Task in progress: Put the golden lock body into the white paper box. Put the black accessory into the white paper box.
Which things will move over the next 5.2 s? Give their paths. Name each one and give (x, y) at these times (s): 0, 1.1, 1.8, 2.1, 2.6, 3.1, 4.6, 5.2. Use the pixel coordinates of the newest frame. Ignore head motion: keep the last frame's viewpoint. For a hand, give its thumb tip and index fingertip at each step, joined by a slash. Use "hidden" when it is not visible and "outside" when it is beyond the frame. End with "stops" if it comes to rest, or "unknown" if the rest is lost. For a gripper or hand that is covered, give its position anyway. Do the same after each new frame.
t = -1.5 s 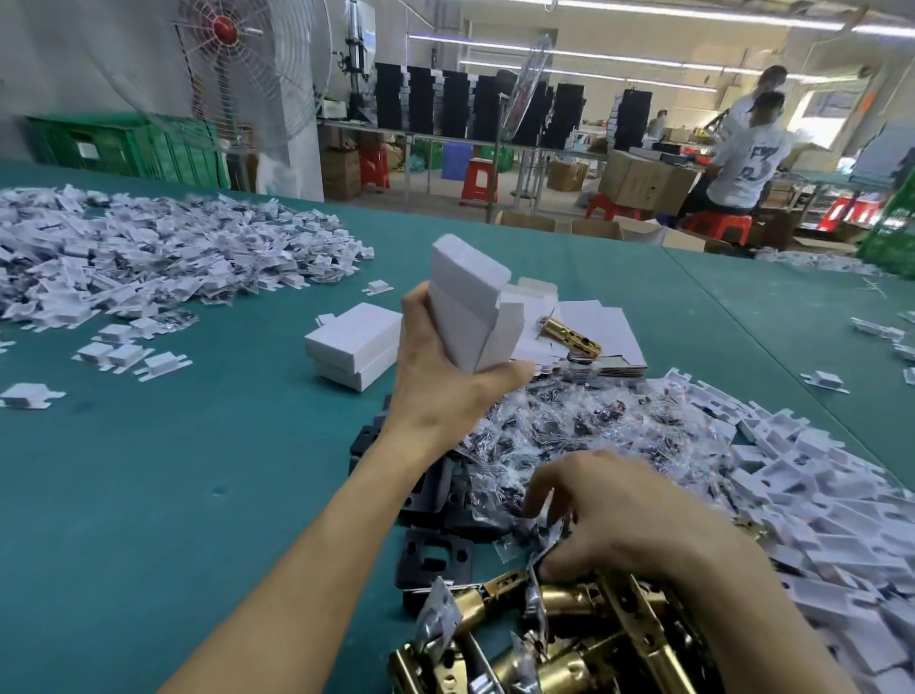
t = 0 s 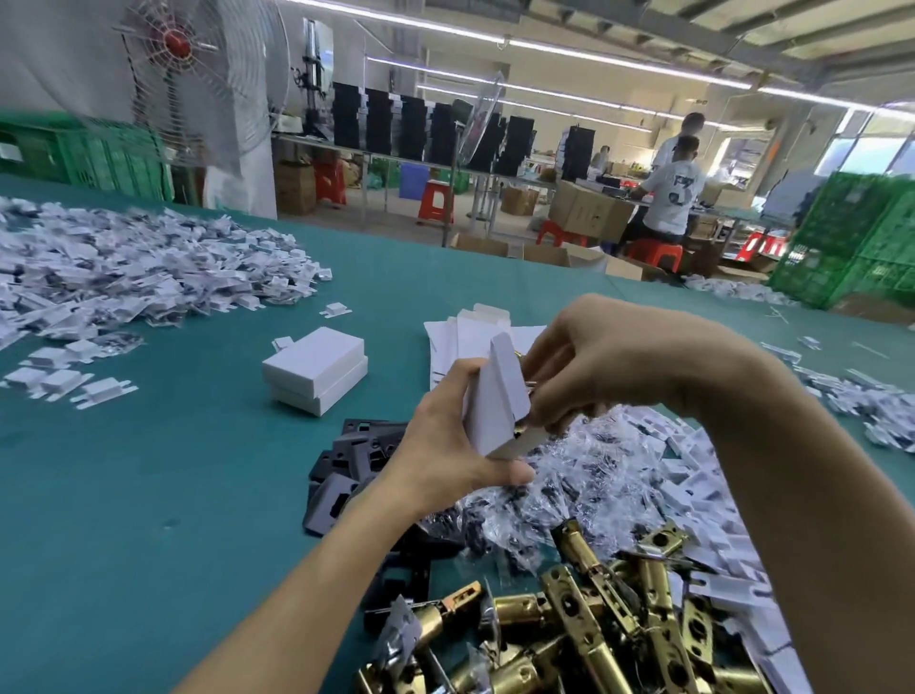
white paper box: (499, 401) (510, 402) (527, 425) (537, 430) (536, 429) (524, 404) (436, 334) (438, 340)
small white plastic insert: hidden hidden (620, 341) (568, 344) hidden hidden hidden hidden
left hand: (538, 469)/(502, 375) (526, 429)/(521, 393) (547, 463)/(536, 428) (544, 464)/(546, 434) (533, 454)/(544, 432) (524, 422)/(528, 399) (454, 339)/(454, 331) (454, 342)/(456, 334)
right hand: (522, 421)/(518, 405) (674, 488)/(667, 478) (629, 352)/(621, 293) (574, 353)/(566, 301) (587, 380)/(556, 366) (577, 372)/(568, 351) (402, 533)/(378, 504) (383, 570)/(395, 540)

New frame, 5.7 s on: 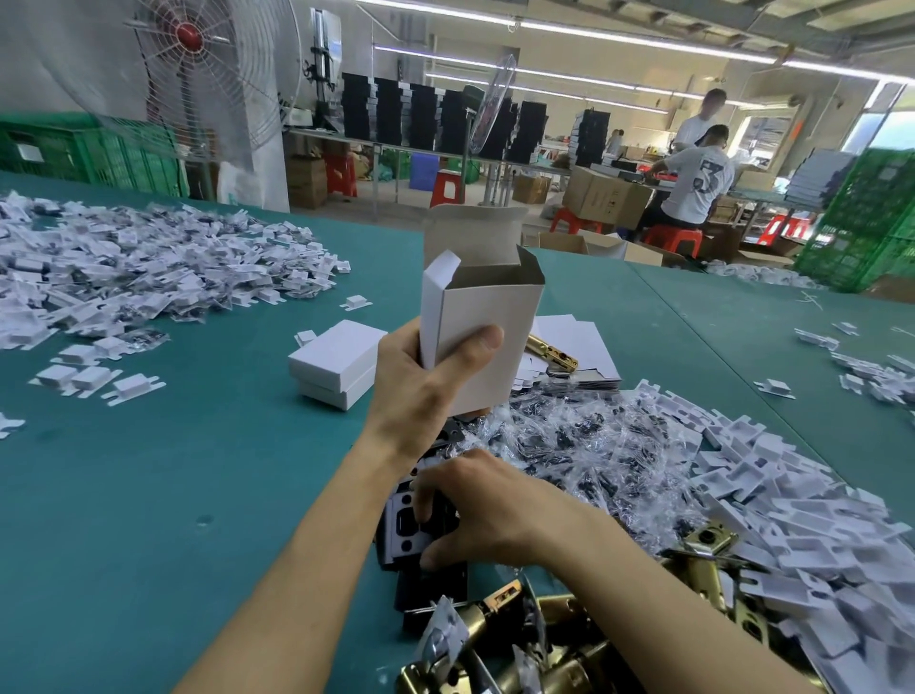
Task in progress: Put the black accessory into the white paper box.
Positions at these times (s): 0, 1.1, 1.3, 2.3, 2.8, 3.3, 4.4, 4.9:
white paper box: (479, 333) (503, 367) (519, 386) (522, 367) (533, 383) (535, 396) stops
black strike plate: (425, 525) (603, 353) (593, 303) (570, 283) (555, 339) hidden hidden hidden
small clear bag of screws: hidden hidden hidden hidden hidden hidden (576, 314) (542, 348)
left hand: (499, 335)/(498, 332) (521, 373)/(519, 376) (534, 396)/(535, 395) (539, 402)/(543, 381) (555, 411)/(550, 398) (559, 415)/(546, 401) (550, 417)/(539, 404) (550, 418)/(549, 400)
right hand: (419, 556)/(419, 516) (633, 346)/(614, 340) (602, 353)/(597, 307) (600, 285)/(576, 275) (555, 309)/(523, 314) (556, 327)/(545, 333) (600, 318)/(586, 265) (553, 341)/(549, 329)

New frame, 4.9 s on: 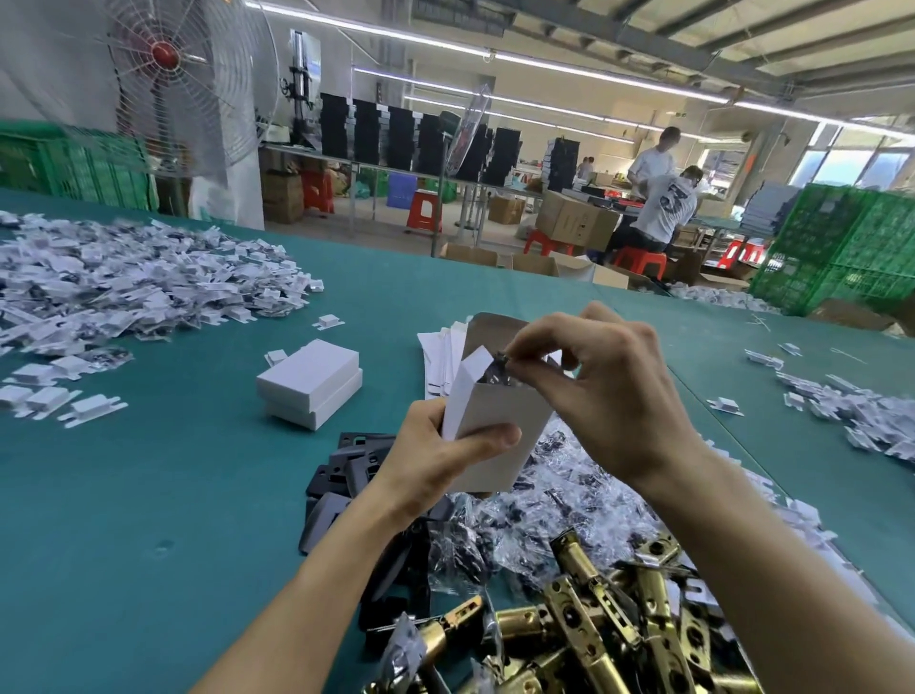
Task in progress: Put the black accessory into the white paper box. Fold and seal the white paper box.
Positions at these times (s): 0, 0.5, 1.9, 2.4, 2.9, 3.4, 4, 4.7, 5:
white paper box: (495, 422) (500, 426) (519, 481) (521, 484) (515, 482) (519, 424) (370, 343) (311, 350) (319, 349)
left hand: (509, 438)/(509, 420) (513, 438)/(510, 427) (525, 462)/(515, 422) (520, 434)/(508, 415) (515, 443)/(503, 436) (506, 415)/(488, 398) (339, 331)/(326, 344) (286, 352)/(264, 364) (308, 338)/(281, 328)
right hand: (509, 366)/(506, 355) (539, 382)/(505, 406) (553, 428)/(568, 419) (542, 436)/(538, 427) (538, 451)/(527, 438) (563, 405)/(565, 385) (452, 378)/(464, 346) (485, 442)/(478, 441) (522, 404)/(512, 411)

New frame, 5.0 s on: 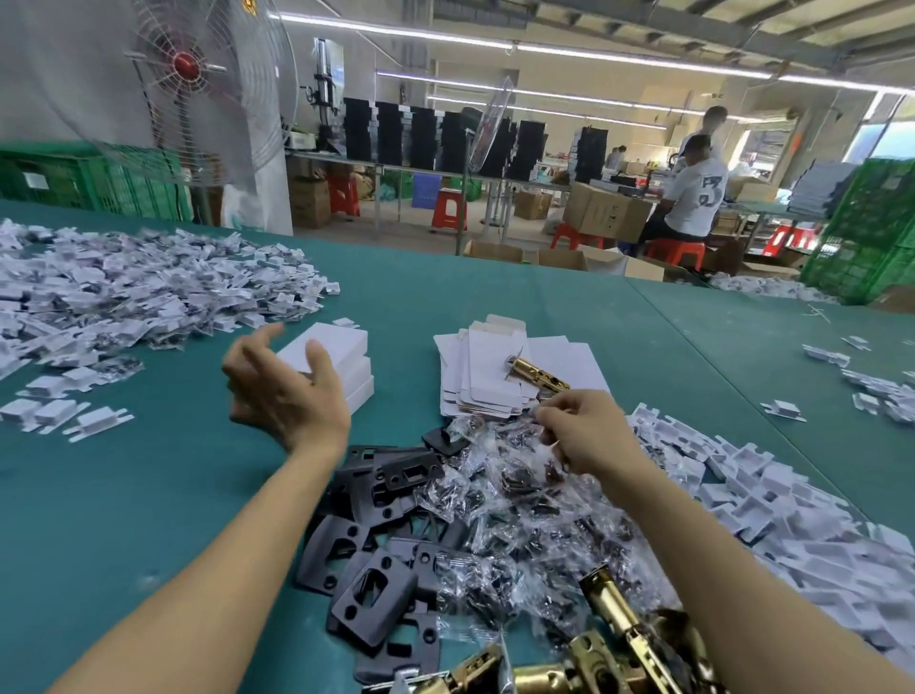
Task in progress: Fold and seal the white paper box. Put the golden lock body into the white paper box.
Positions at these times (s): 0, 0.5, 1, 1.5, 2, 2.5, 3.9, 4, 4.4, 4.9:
golden lock body: (539, 376) (531, 373) (543, 356) (555, 353) (545, 358) hidden hidden hidden hidden hidden
white paper box: (496, 366) (496, 366) (492, 355) (497, 346) (478, 336) (489, 333) (490, 450) (502, 469) (497, 474) (509, 481)
left hand: (309, 345)/(281, 335) (511, 410)/(492, 381) (523, 396)/(494, 377) (468, 362)/(471, 358) (435, 356)/(443, 364) (406, 308)/(413, 329) (529, 440)/(548, 408) (514, 435)/(537, 418) (526, 419)/(465, 356) (518, 417)/(492, 363)
right hand: (545, 414)/(534, 421) (548, 382)/(544, 366) (551, 365)/(549, 362) (557, 364)/(560, 354) (549, 367)/(549, 360) (539, 384)/(546, 375) (554, 401)/(542, 349) (550, 405)/(548, 348) (539, 418)/(528, 401) (546, 422)/(539, 411)

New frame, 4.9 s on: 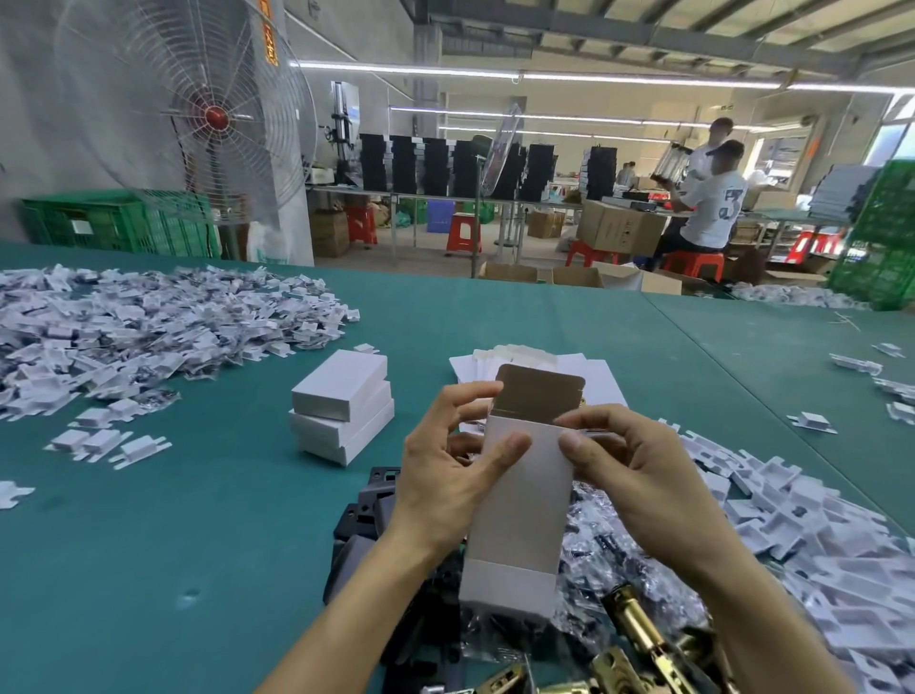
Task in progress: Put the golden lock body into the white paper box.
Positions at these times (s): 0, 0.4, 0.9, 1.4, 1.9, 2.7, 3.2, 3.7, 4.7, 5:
white paper box: (520, 494) (521, 512) (517, 520) (518, 531) (529, 469) (534, 463) (530, 465) (512, 453) (474, 396) (509, 412)
golden lock body: (645, 638) (645, 638) (645, 638) (645, 638) (645, 638) (645, 638) (645, 638) (645, 638) (645, 638) (633, 609)
left hand: (532, 435)/(505, 384) (531, 438)/(506, 405) (523, 438)/(511, 417) (544, 464)/(526, 466) (597, 494)/(523, 383) (553, 504)/(525, 388) (563, 497)/(507, 377) (569, 466)/(525, 406) (546, 420)/(475, 364) (571, 468)/(498, 393)
right hand: (561, 439)/(552, 429) (552, 450)/(544, 422) (548, 468)/(544, 430) (544, 475)/(551, 467) (562, 432)/(568, 418) (552, 433)/(566, 430) (540, 444)/(538, 439) (527, 459)/(503, 419) (603, 537)/(605, 529) (607, 636)/(602, 566)

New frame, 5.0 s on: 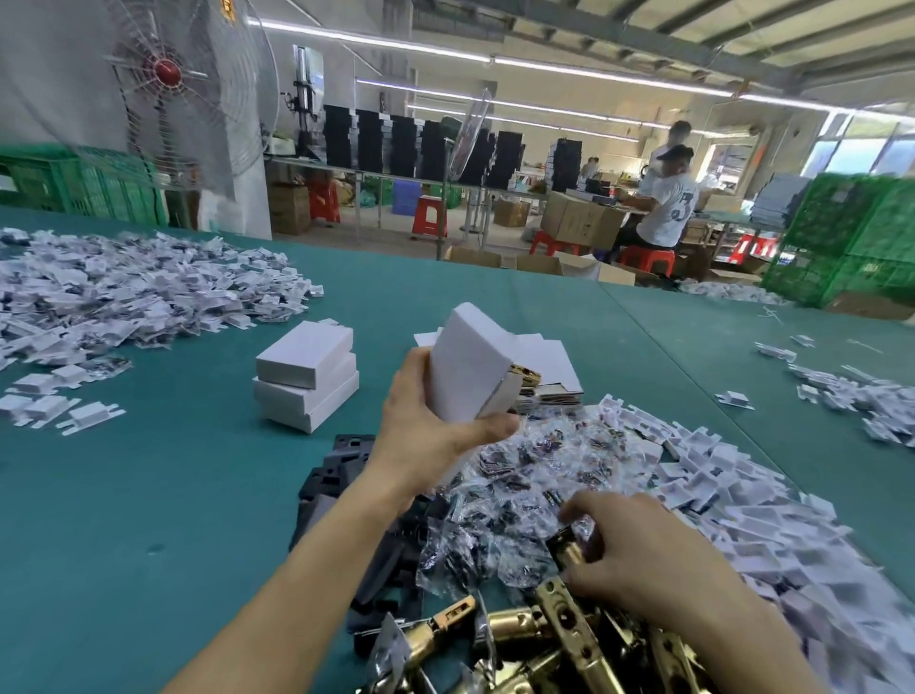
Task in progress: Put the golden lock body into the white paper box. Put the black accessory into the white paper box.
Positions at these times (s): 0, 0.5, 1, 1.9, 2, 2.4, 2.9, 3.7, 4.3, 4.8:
white paper box: (470, 375) (480, 389) (481, 406) (491, 413) (483, 424) (485, 412) (487, 410) (500, 405) (502, 420) (500, 424)
golden lock body: (575, 560) (581, 469) (523, 369) hidden hidden hidden hidden hidden hidden hidden
small white plastic insert: hidden hidden hidden hidden hidden hidden hidden hidden (667, 449) (584, 381)
left hand: (524, 423)/(461, 359) (509, 443)/(463, 364) (517, 478)/(501, 373) (527, 465)/(507, 368) (527, 465)/(507, 372) (476, 382)/(524, 402) (512, 430)/(498, 401) (526, 442)/(526, 409) (523, 452)/(514, 421) (516, 456)/(507, 429)
right hand: (550, 571)/(548, 514) (577, 438)/(588, 377) (530, 369)/(550, 335) (515, 372)/(504, 349) (524, 361)/(506, 337) (527, 348)/(504, 327) (518, 386)/(528, 343) (664, 489)/(642, 471) (670, 455)/(649, 437) (614, 375)/(591, 348)

